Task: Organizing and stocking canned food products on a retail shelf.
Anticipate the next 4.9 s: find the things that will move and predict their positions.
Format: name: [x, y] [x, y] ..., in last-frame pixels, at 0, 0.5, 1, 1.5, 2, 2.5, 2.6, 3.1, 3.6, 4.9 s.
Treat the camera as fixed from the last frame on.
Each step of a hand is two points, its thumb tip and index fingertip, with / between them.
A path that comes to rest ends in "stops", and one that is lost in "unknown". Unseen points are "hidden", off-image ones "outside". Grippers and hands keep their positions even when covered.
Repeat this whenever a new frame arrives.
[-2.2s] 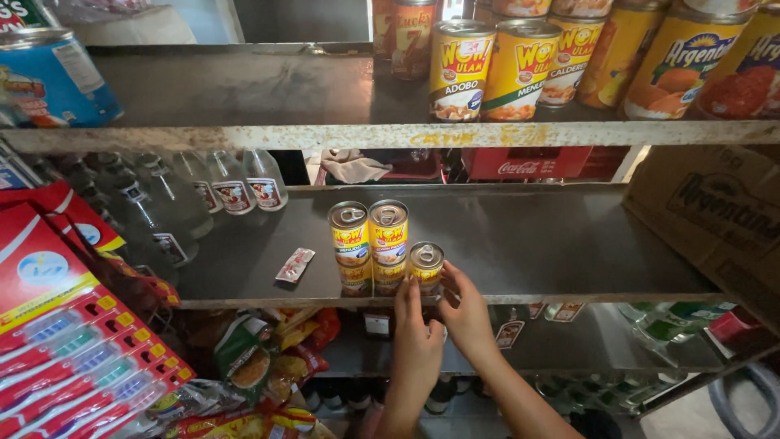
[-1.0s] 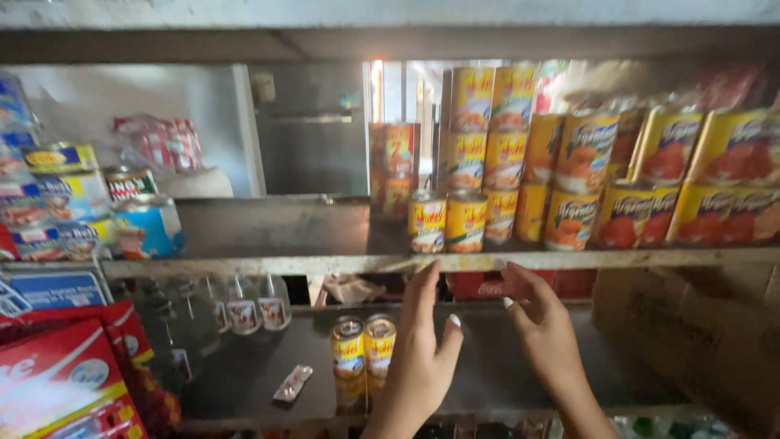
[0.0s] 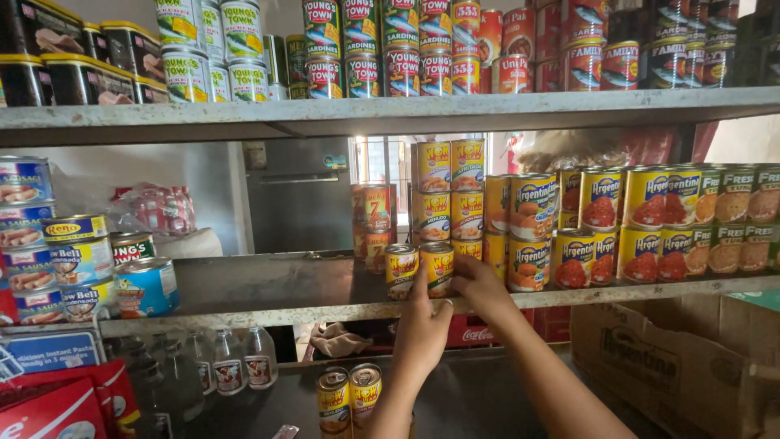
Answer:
yellow Wow Ulam menudo can: [436, 270] [443, 260] [463, 269] [452, 301] [434, 332] [410, 348] [407, 352] [397, 372] [392, 378] [388, 383]
left hand: [447, 300]/[420, 261] [456, 304]/[424, 252] [470, 331]/[439, 264] [456, 373]/[431, 304] [442, 398]/[414, 336] [417, 415]/[393, 351] [409, 421]/[389, 353] [394, 421]/[377, 365] [389, 429]/[375, 371] outside/[368, 408]
right hand: [451, 282]/[444, 258] [457, 281]/[460, 245] [470, 309]/[487, 262] [470, 354]/[477, 301] [448, 381]/[453, 330] [431, 397]/[430, 344] [428, 399]/[426, 347] [423, 418]/[416, 366] [420, 434]/[413, 377] outside/[405, 396]

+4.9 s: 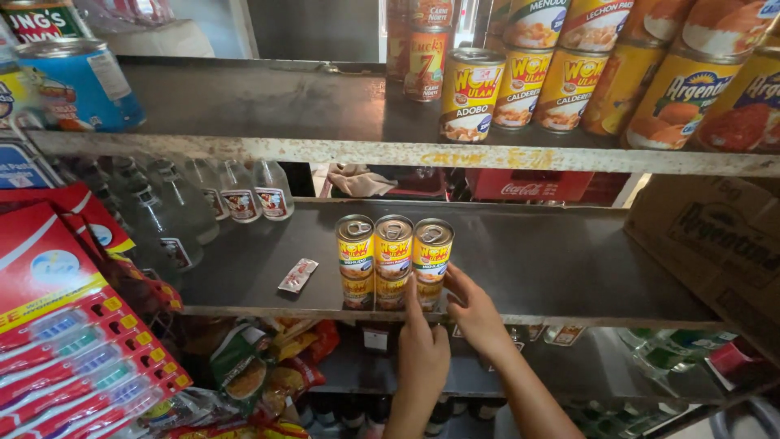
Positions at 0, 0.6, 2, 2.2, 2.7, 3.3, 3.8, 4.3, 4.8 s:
yellow Wow Ulam adobo can: [470, 95] [470, 95] [494, 82] [506, 65] [540, 125] [508, 217] [492, 247] [480, 265] [473, 276]
left hand: [436, 328]/[406, 274] [431, 271]/[411, 203] [495, 134]/[468, 61] [509, 134]/[478, 41] [524, 224]/[516, 112] [495, 287]/[485, 211] [489, 298]/[474, 241] [482, 310]/[465, 263] [474, 321]/[459, 276]
right hand: [449, 305]/[446, 261] [527, 266]/[522, 219] [515, 125]/[504, 95] [532, 125]/[548, 51] [559, 217]/[578, 122] [529, 286]/[537, 213] [510, 290]/[515, 240] [498, 301]/[500, 260] [491, 314]/[491, 270]

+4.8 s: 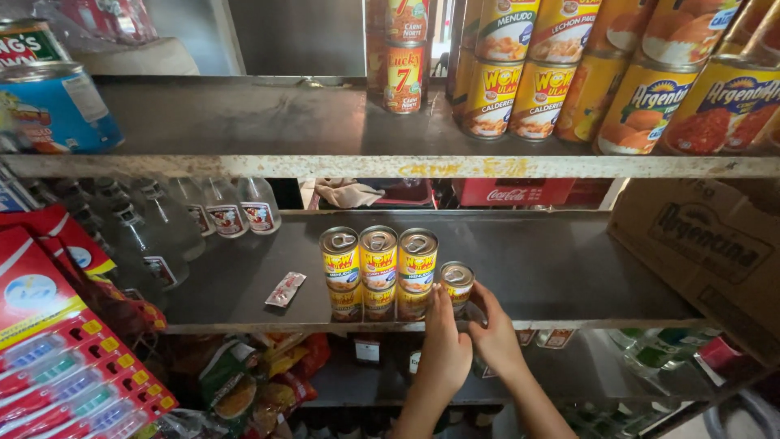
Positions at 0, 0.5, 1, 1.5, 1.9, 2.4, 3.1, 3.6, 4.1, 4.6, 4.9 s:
yellow Wow Ulam adobo can: [455, 287] [451, 289] [446, 291] [445, 300] [445, 308] stops
yellow Wow Ulam afritada can: outside outside outside outside outside outside outside outside outside outside [642, 3]
left hand: [458, 332]/[441, 288] [464, 356]/[442, 302] [465, 358]/[439, 305] [482, 333]/[461, 266] [530, 133]/[529, 20] outside outside outside outside [604, 32]/outside [574, 116]/[576, 34]
right hand: [474, 324]/[473, 280] [468, 324]/[465, 281] [466, 325]/[459, 282] [536, 295]/[532, 243] [677, 123]/[690, 32] outside outside outside outside [638, 57]/outside [615, 127]/outside

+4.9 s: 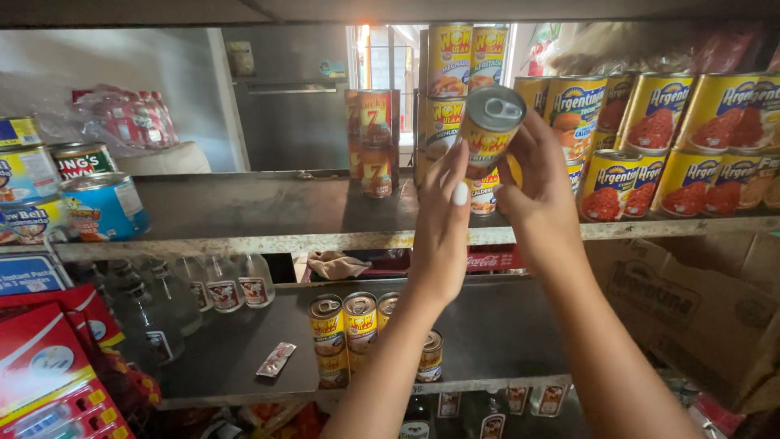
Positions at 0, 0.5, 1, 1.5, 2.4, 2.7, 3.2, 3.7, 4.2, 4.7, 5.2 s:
yellow Wow Ulam afritada can: [489, 129] [476, 191] [458, 234] [443, 275] [421, 311] [419, 311] [418, 311] [420, 311] stops
left hand: [462, 190]/[463, 143] [457, 255]/[454, 204] [444, 298]/[441, 249] [435, 328]/[432, 285] [440, 361]/[437, 341] [445, 366]/[444, 355] [425, 366]/[408, 327] [416, 368]/[405, 334] [423, 375]/[408, 337] [429, 378]/[410, 338] [418, 336]/[398, 291]
right hand: [500, 195]/[522, 105] [491, 257]/[509, 173] [476, 298]/[491, 219] [467, 332]/[468, 258] [450, 350]/[438, 293] [444, 345]/[438, 293] [445, 347]/[433, 297] [445, 349]/[436, 305] [448, 353]/[438, 311] [445, 362]/[436, 317] [469, 323]/[455, 288]

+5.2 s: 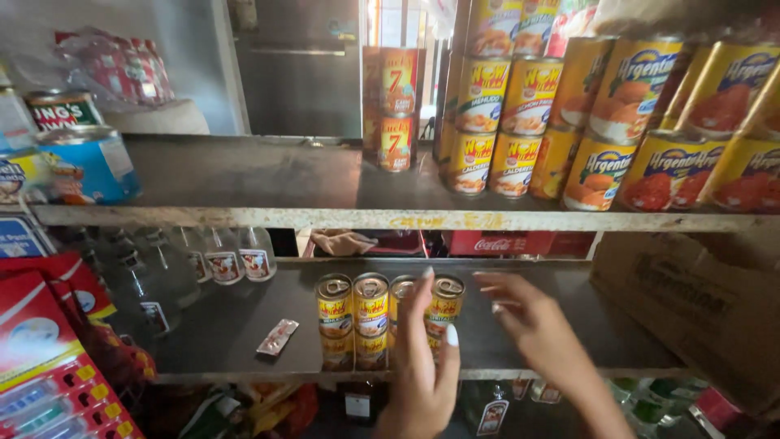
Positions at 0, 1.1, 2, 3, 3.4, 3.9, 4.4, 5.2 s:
yellow Wow Ulam can: [494, 28] [509, 1] outside [570, 125] [552, 184] [535, 258] [511, 298] [476, 324]
left hand: [446, 330]/[426, 279] [495, 33]/[474, 16] [530, 48]/outside [552, 235]/[521, 152] [545, 290]/[508, 204] [534, 345]/[505, 272] [519, 360]/[492, 310] [492, 363]/[463, 331]
right hand: [496, 315]/[482, 276] [503, 57]/outside [519, 72]/outside [555, 231]/[597, 124] [545, 280]/[580, 184] [540, 337]/[564, 262] [522, 351]/[533, 299] [481, 361]/[500, 322]

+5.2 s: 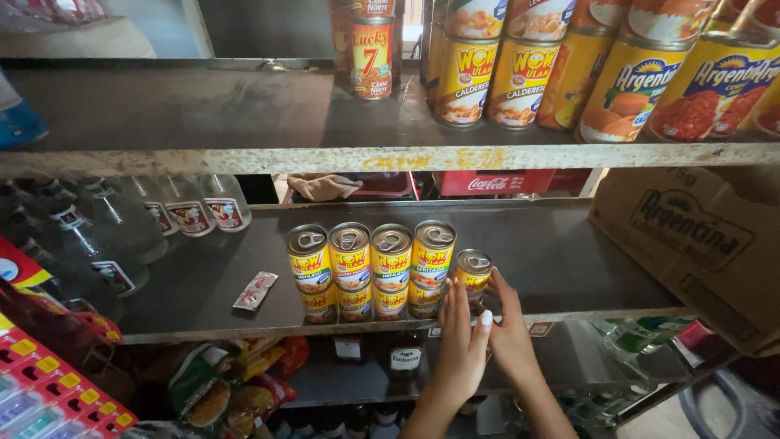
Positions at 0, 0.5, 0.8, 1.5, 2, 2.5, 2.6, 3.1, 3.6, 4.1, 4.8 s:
yellow Wow Ulam can: [472, 274] [467, 280] [467, 281] [463, 282] [456, 282] [468, 291] [471, 293] [487, 306] stops
yellow Wow Ulam menudo can: [475, 18] [475, 18] [475, 18] [475, 18] [475, 18] [475, 18] [475, 18] [475, 18] [475, 18] outside outside
left hand: [488, 314]/[457, 282] [482, 316]/[450, 285] [483, 320]/[451, 289] [498, 337]/[464, 300] [494, 339]/[460, 298] [527, 318]/[490, 243] [541, 293]/[509, 210] outside [464, 2]/outside [460, 7]/outside outside
right hand: [476, 311]/[497, 270] [472, 316]/[487, 275] [468, 320]/[490, 277] [472, 326]/[485, 279] [465, 323]/[476, 277] [580, 290]/[574, 243] [623, 268]/[620, 214] [600, 72]/outside [492, 57]/outside [478, 83]/outside [481, 87]/outside

